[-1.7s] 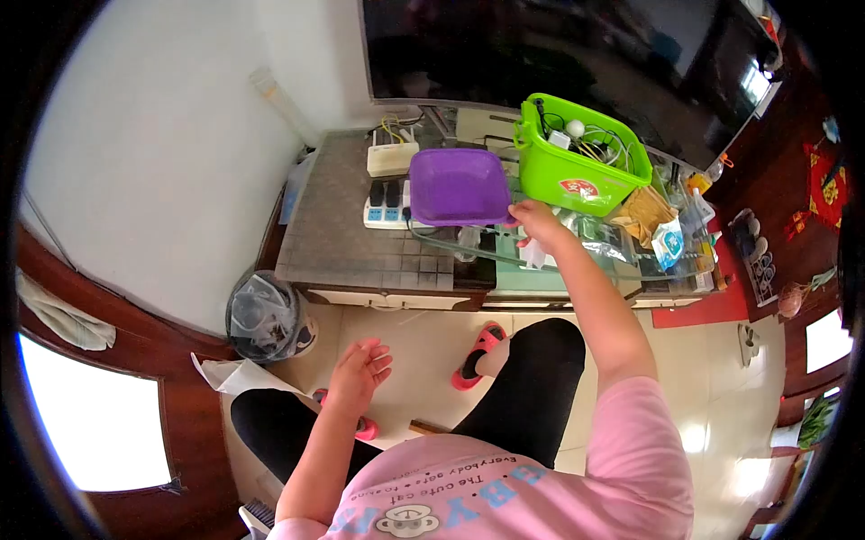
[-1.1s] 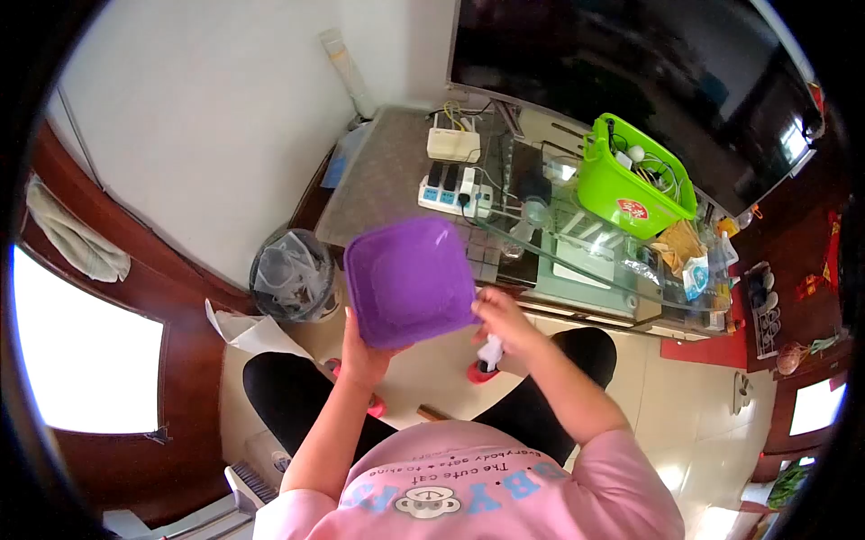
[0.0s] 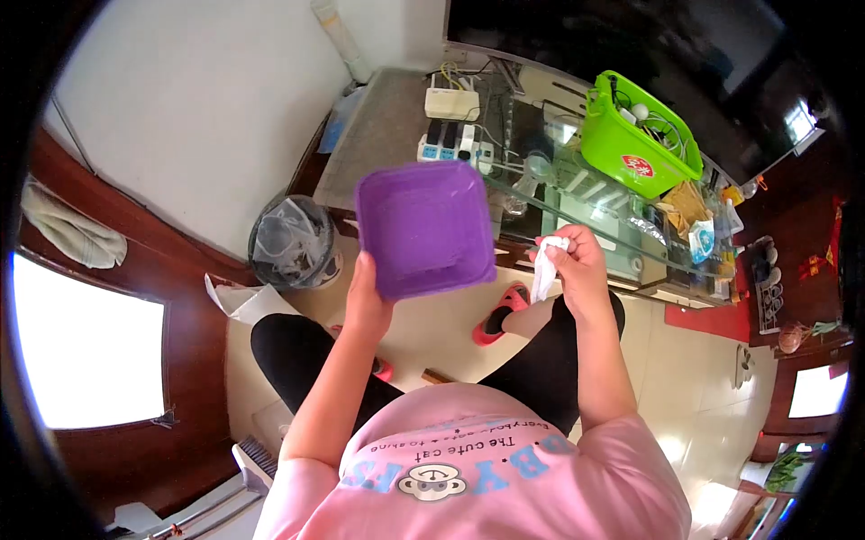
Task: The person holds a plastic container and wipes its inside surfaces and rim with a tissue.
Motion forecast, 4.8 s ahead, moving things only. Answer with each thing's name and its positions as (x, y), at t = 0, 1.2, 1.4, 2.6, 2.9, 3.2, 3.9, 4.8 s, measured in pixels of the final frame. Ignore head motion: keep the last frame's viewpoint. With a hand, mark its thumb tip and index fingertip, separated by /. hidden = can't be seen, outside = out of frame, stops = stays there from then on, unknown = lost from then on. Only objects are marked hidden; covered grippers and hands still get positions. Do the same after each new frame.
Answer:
purple square plastic container: (426, 229) (513, 158) (513, 158) (513, 158) (513, 158) (513, 158) (513, 158) (434, 186)
white tissue: (546, 266) (420, 289) (388, 286) (431, 301) (431, 298) (424, 299) (484, 279) (448, 213)
left hand: (363, 252)/(383, 237) (407, 291)/(413, 287) (364, 289)/(363, 286) (410, 290)/(428, 291) (408, 291)/(413, 296) (397, 286)/(401, 284) (440, 245)/(443, 240) (399, 227)/(406, 211)
right hand: (547, 245)/(553, 235) (440, 301)/(452, 299) (443, 292)/(451, 292) (448, 271)/(436, 277) (454, 269)/(440, 276) (440, 303)/(435, 295) (489, 285)/(484, 261) (459, 219)/(450, 200)

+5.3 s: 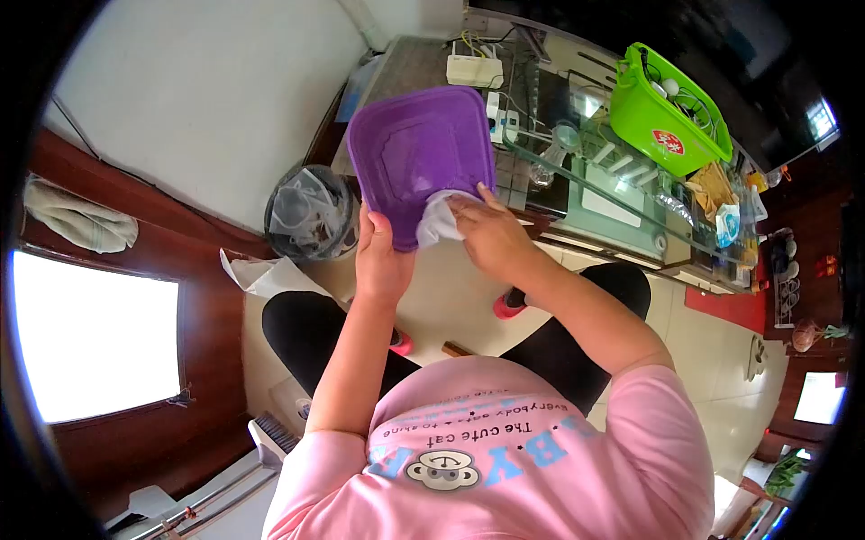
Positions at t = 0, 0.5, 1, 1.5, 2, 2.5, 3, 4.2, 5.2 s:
purple square plastic container: (420, 162) (427, 161) (427, 154) (429, 155) (433, 160) (429, 151) (422, 153) (411, 166) (417, 141)
white tissue: (441, 216) (437, 210) (425, 211) (418, 214) (406, 224) (400, 225) (393, 232) (468, 206) (427, 221)
left hand: (369, 206)/(384, 179) (378, 215)/(391, 181) (375, 209)/(391, 181) (371, 206)/(396, 181) (364, 212)/(399, 188) (356, 208)/(391, 177) (352, 213)/(385, 178) (337, 200)/(360, 172) (363, 191)/(382, 166)
right hand: (465, 239)/(447, 211) (465, 244)/(443, 212) (428, 263)/(406, 227) (426, 237)/(418, 225) (420, 244)/(395, 236) (412, 234)/(406, 227) (405, 237)/(402, 232) (479, 230)/(477, 224) (439, 248)/(427, 242)

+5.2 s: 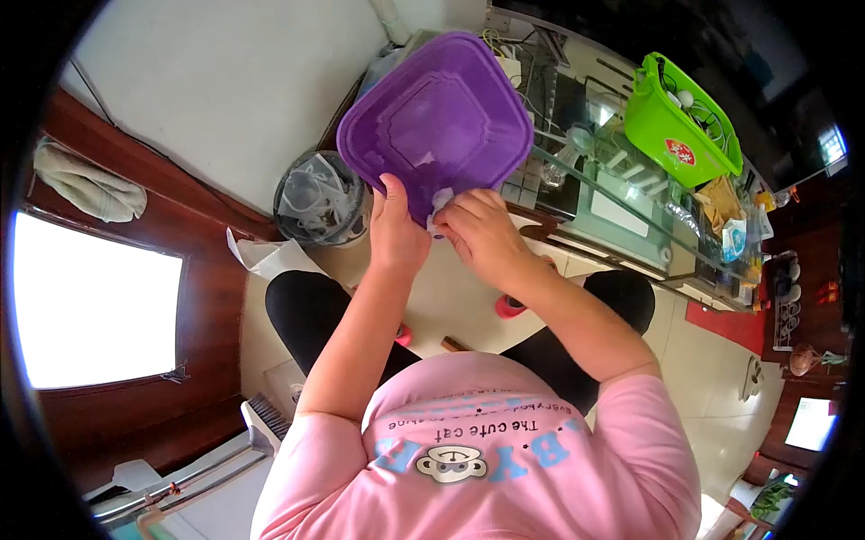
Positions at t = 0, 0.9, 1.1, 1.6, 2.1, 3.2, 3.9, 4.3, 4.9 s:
purple square plastic container: (435, 128) (428, 150) (433, 144) (427, 153) (391, 137) (411, 145) (388, 111) (397, 122) (414, 156)
white tissue: (439, 207) (494, 171) (451, 199) (458, 198) (448, 184) (461, 172) (429, 178) (437, 183) (477, 166)
left hand: (380, 171)/(399, 149) (373, 178)/(393, 156) (380, 174)/(396, 152) (371, 175)/(387, 158) (449, 201)/(436, 172) (407, 197)/(409, 182) (392, 178)/(410, 152) (365, 179)/(386, 160) (366, 196)/(396, 181)
right hand: (449, 234)/(439, 227) (515, 195)/(499, 183) (475, 230)/(458, 221) (471, 235)/(465, 222) (459, 217)/(455, 201) (489, 204)/(473, 193) (441, 219)/(429, 200) (465, 216)/(451, 206) (498, 193)/(485, 183)

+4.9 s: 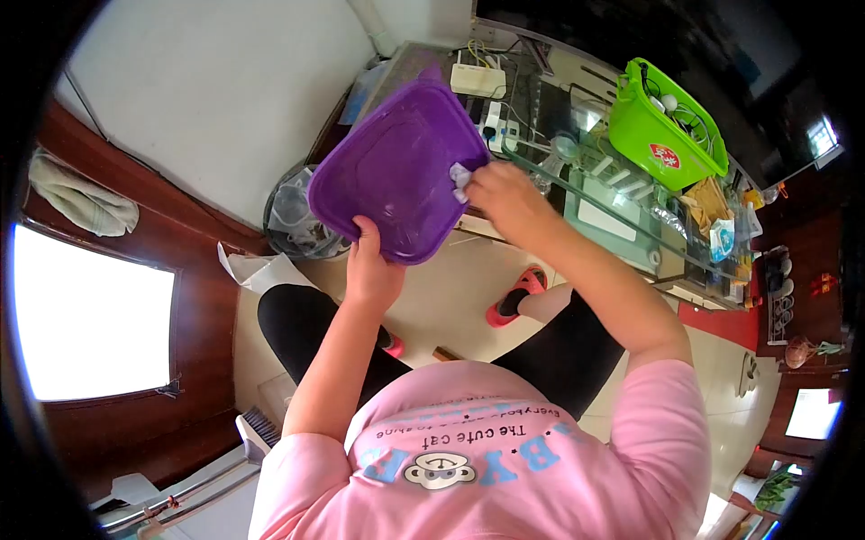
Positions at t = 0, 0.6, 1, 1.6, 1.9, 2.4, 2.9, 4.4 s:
purple square plastic container: (399, 171) (406, 196) (440, 219) (460, 226) (461, 229) (460, 236) (464, 231) (451, 224)
white tissue: (461, 180) (462, 175) (445, 170) (462, 173) (427, 186) (419, 234) (410, 195) (403, 202)
left hand: (353, 212)/(382, 196) (379, 225)/(398, 217) (404, 237)/(402, 219) (410, 231)/(416, 215) (408, 228)/(418, 217) (395, 226)/(416, 217) (399, 224)/(421, 212) (392, 221)/(405, 207)
right hand: (482, 205)/(469, 196) (473, 180)/(473, 174) (453, 171)/(451, 160) (471, 168)/(470, 163) (432, 185)/(430, 178) (434, 232)/(423, 230) (423, 223)/(406, 204) (411, 202)/(407, 194)

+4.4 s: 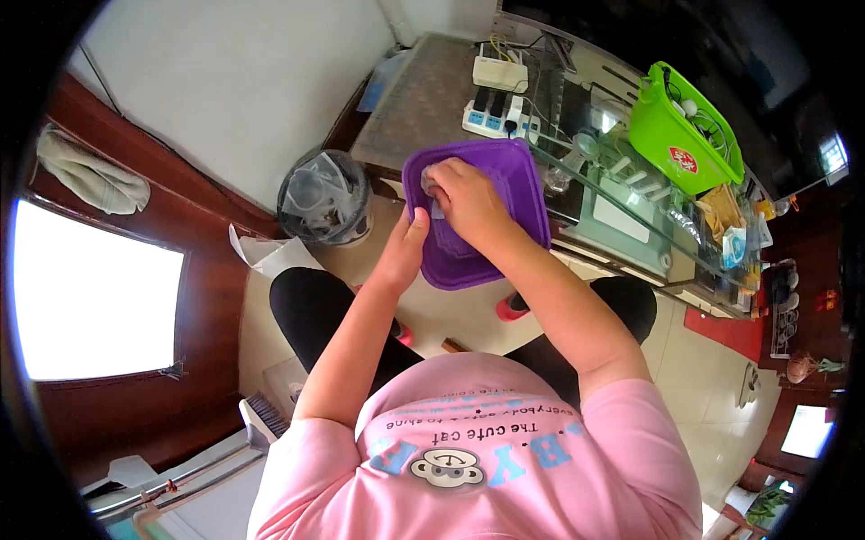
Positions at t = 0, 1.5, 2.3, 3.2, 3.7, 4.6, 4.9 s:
purple square plastic container: (476, 213) (342, 176) (324, 178) (325, 173) (328, 166) (318, 172) (311, 169)
white tissue: (430, 188) (313, 181) (328, 153) (308, 194) (286, 176) (322, 209) (306, 225)
left hand: (418, 207)/(430, 193) (301, 191)/(316, 180) (296, 191)/(307, 178) (282, 195)/(305, 182) (269, 193)/(309, 179) (273, 197)/(300, 180) (271, 193)/(294, 178)
right hand: (438, 188)/(435, 180) (322, 190)/(319, 191) (333, 145)/(334, 141) (319, 204)/(314, 205) (292, 183)/(285, 183) (333, 223)/(321, 225) (318, 222)/(306, 224)

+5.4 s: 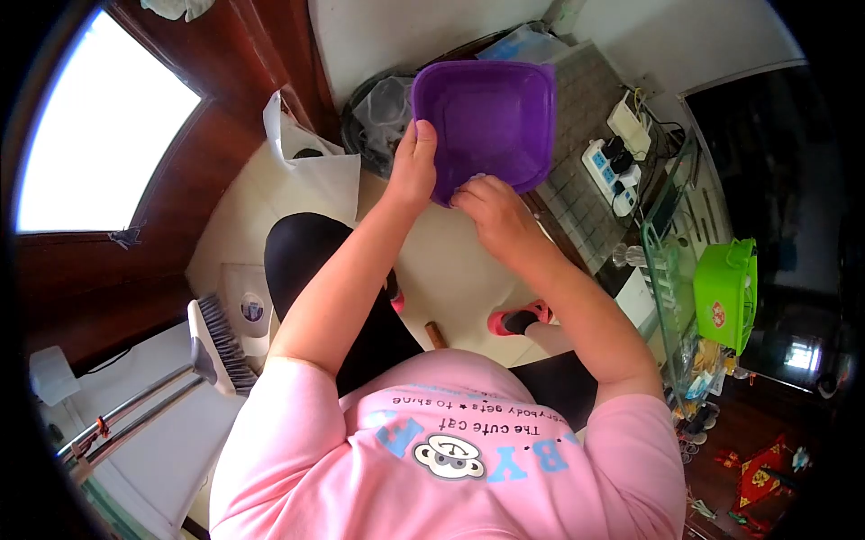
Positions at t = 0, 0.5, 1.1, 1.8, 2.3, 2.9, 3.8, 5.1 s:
purple square plastic container: (484, 130) (475, 123) (471, 72) (505, 128) (523, 154) (520, 148) (527, 160) (525, 160)
white tissue: (476, 178) (516, 168) (470, 156) (516, 116) (492, 126) (505, 129) (503, 112) (513, 138)
left hand: (419, 117)/(441, 111) (408, 97)/(434, 107) (439, 130)/(451, 124) (470, 133)/(472, 122) (470, 137)/(479, 128) (446, 123)/(479, 135) (460, 134)/(472, 137) (469, 140)/(482, 130)
right hand: (477, 210)/(461, 202) (521, 197)/(516, 184) (474, 173)/(470, 160) (518, 110)/(524, 100) (498, 113)/(497, 110) (511, 118)/(507, 110) (515, 106)/(510, 95) (523, 124)/(521, 115)

